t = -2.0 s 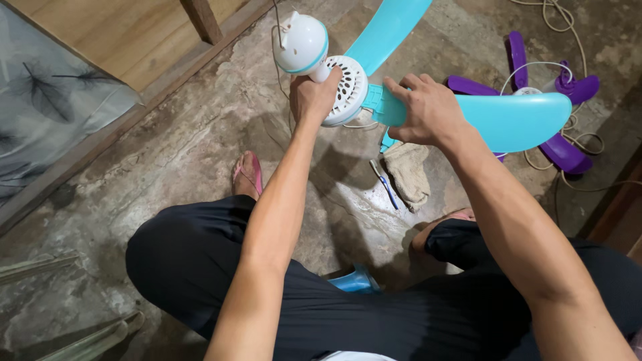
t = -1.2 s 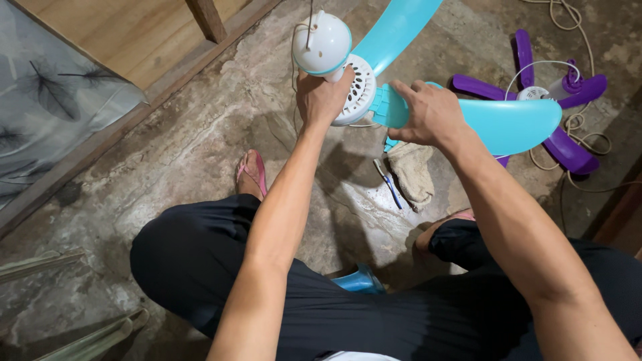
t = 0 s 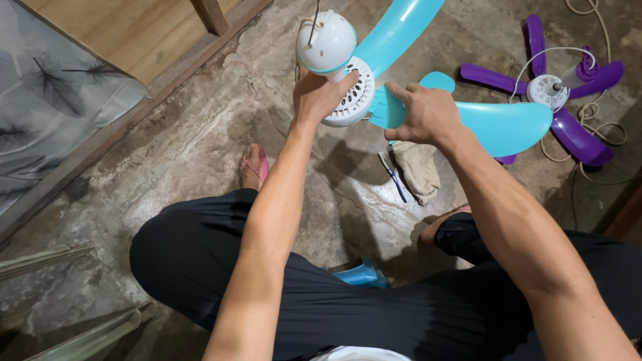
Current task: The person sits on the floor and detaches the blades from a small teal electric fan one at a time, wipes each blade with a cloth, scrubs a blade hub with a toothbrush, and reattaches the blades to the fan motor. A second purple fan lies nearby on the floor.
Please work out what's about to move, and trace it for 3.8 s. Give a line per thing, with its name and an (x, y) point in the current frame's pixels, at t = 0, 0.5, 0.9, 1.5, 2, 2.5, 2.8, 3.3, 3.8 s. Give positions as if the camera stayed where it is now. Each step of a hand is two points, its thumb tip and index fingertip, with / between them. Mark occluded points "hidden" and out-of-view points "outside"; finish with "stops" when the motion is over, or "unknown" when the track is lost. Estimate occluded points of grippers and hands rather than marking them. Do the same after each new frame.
teal fan with white motor: (351, 90) (352, 93) (353, 94) (356, 95) (361, 97) (358, 97) (337, 105) (322, 108) (324, 103)
teal fan blade: (478, 126) (476, 128) (477, 130) (477, 133) (475, 135) (460, 72) (388, 76) (362, 64) (346, 53)
left hand: (356, 77)/(340, 58) (357, 78)/(344, 63) (357, 77)/(344, 57) (359, 79)/(345, 56) (366, 84)/(350, 60) (358, 102)/(343, 86) (341, 110)/(320, 94) (322, 116)/(295, 108) (318, 123)/(302, 121)
right hand: (389, 138)/(391, 86) (389, 138)/(389, 85) (388, 140)/(390, 85) (388, 142)/(390, 91) (389, 142)/(394, 90) (401, 114)/(404, 76) (379, 146)/(393, 115) (362, 165)/(372, 137) (393, 158)/(408, 136)

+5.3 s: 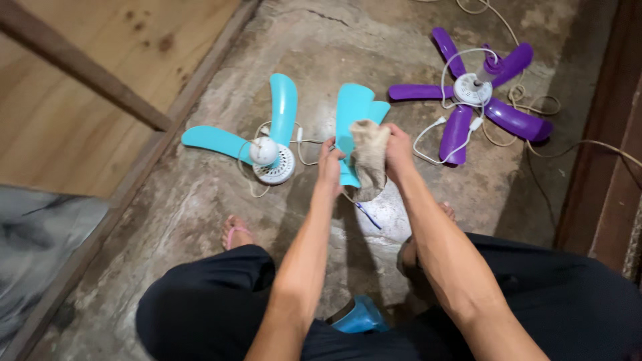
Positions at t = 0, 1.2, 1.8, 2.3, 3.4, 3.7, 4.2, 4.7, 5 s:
teal fan blade: (352, 125) hidden hidden outside (268, 197) (212, 264) (189, 358) hidden hidden
beige cloth: (369, 155) (348, 148) (356, 144) (360, 145) (380, 145) (356, 156) (370, 139) (399, 111) (370, 126)
left hand: (341, 152)/(339, 136) (341, 149)/(351, 141) (328, 143)/(328, 130) (339, 135)/(330, 123) (318, 174)/(287, 159) (317, 143)/(335, 142) (342, 152)/(336, 158) (352, 159)/(345, 172) (345, 154)/(339, 168)
right hand: (378, 133)/(375, 130) (340, 148)/(350, 116) (343, 155)/(343, 145) (346, 158)/(346, 149) (372, 147)/(370, 141) (344, 164)/(341, 161) (362, 143)/(359, 136) (384, 108)/(392, 113) (348, 139)/(344, 139)

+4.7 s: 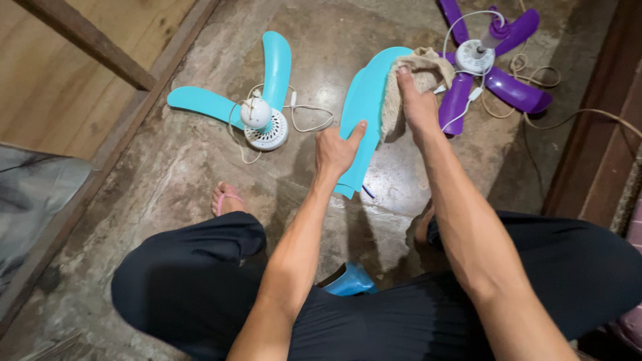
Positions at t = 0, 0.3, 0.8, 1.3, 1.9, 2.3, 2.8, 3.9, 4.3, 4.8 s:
teal fan blade: (369, 110) (356, 98) (357, 102) (374, 121) (352, 119) (336, 77) (288, 97) (357, 98) (359, 127) (352, 126)
beige cloth: (411, 82) (381, 95) (407, 64) (453, 53) (421, 76) (405, 108) (383, 107) (363, 151) (381, 126) (376, 133)
left hand: (364, 123)/(354, 138) (357, 118)/(348, 134) (357, 117)/(344, 139) (362, 133)/(348, 143) (346, 131)/(332, 137) (312, 96)/(287, 82) (297, 106)/(294, 97) (342, 119)/(349, 124) (356, 133)/(349, 147) (352, 142)/(340, 147)
right hand: (401, 72)/(406, 82) (360, 102)/(355, 105) (379, 76)/(377, 74) (430, 46)/(420, 45) (399, 83)/(393, 81) (395, 96)/(391, 94) (375, 134)/(369, 117) (348, 123)/(355, 116) (378, 81)/(379, 83) (395, 93)/(391, 97)

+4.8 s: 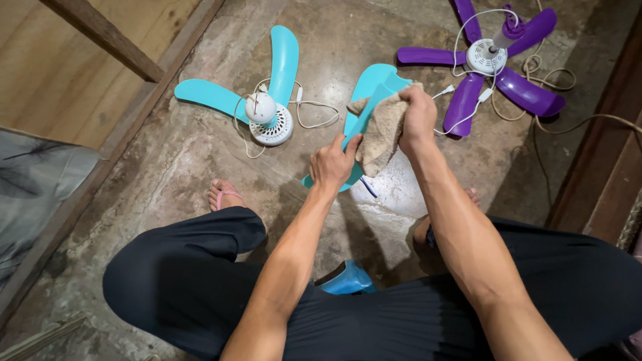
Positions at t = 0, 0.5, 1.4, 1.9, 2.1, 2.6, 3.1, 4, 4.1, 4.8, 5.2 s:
teal fan blade: (359, 122) (355, 113) (334, 155) (337, 144) (338, 157) (333, 152) (325, 150) (375, 116) (372, 118) (372, 117) (373, 126)
beige cloth: (383, 130) (375, 130) (418, 103) (433, 118) (424, 116) (422, 124) (414, 133) (423, 122) (415, 114) (392, 135) (418, 108)
left hand: (358, 138)/(346, 143) (362, 121)/(353, 100) (392, 129)/(391, 102) (397, 134)/(396, 124) (390, 139)/(392, 119) (393, 135)/(391, 127) (386, 136)/(379, 118) (382, 108)/(367, 93) (373, 103)/(364, 95) (378, 113)/(364, 107) (382, 121)/(370, 108)
right hand: (405, 90)/(401, 93) (387, 88)/(387, 80) (415, 94)/(432, 63) (472, 73)/(451, 82) (466, 61)/(445, 71) (463, 75)/(447, 82) (406, 84)/(410, 100) (450, 68)/(428, 76) (456, 72)/(418, 64) (413, 80)/(400, 80) (430, 76)/(409, 60)

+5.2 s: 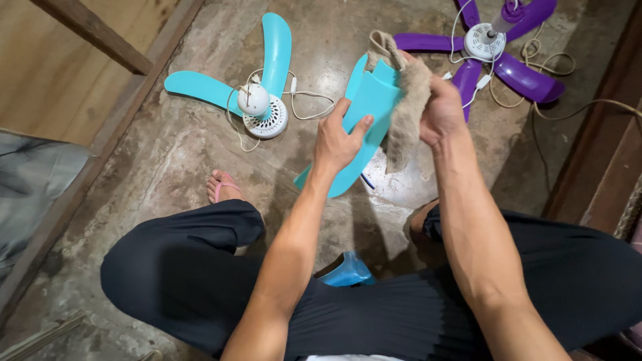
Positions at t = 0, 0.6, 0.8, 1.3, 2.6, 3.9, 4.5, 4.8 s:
teal fan blade: (362, 122) (352, 125) (355, 107) (351, 31) (401, 2) (350, 71) (347, 104) (352, 76)
beige cloth: (407, 102) (387, 129) (390, 112) (383, 112) (379, 72) (394, 56) (405, 89) (416, 88)
left hand: (370, 117)/(358, 103) (362, 126)/(356, 105) (367, 103)/(356, 87) outside (367, 70)/(338, 32) (327, 98)/(318, 52) (337, 125)/(339, 77) (323, 103)/(311, 52)
right hand: (419, 68)/(397, 52) (391, 80)/(390, 80) (415, 53)/(399, 51) (364, 75)/(365, 58) (402, 19)/(393, 21) (402, 69)/(433, 2) (357, 79)/(378, 82) (404, 41)/(403, 61)

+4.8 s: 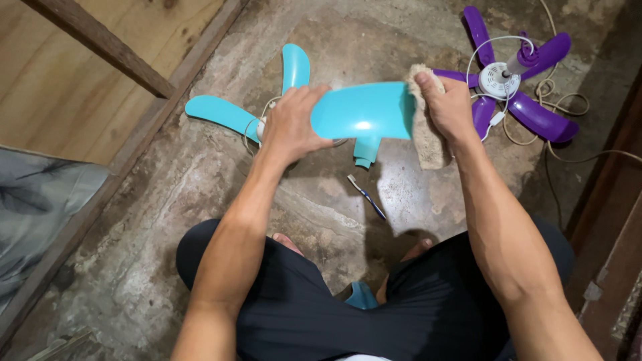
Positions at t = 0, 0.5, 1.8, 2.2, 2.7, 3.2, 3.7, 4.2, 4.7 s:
teal fan blade: (366, 110) (359, 114) (365, 94) (365, 97) (365, 98) (366, 98) (362, 138) (361, 83) (392, 75)
beige cloth: (427, 120) (418, 122) (422, 90) (427, 79) (422, 88) (423, 89) (384, 114) (416, 108) (412, 102)
left hand: (336, 134)/(327, 87) (327, 133)/(326, 85) (327, 126)/(326, 75) (327, 128)/(326, 77) (328, 123)/(329, 76) (329, 125)/(330, 79) (339, 130)/(359, 102) (316, 117)/(312, 63) (357, 124)/(336, 84)
right hand: (417, 76)/(415, 93) (403, 92)/(400, 99) (411, 85)/(418, 76) (413, 81)/(418, 78) (406, 87)/(415, 81) (413, 83)/(412, 74) (370, 134)/(377, 128) (418, 70)/(414, 64) (440, 66)/(419, 63)

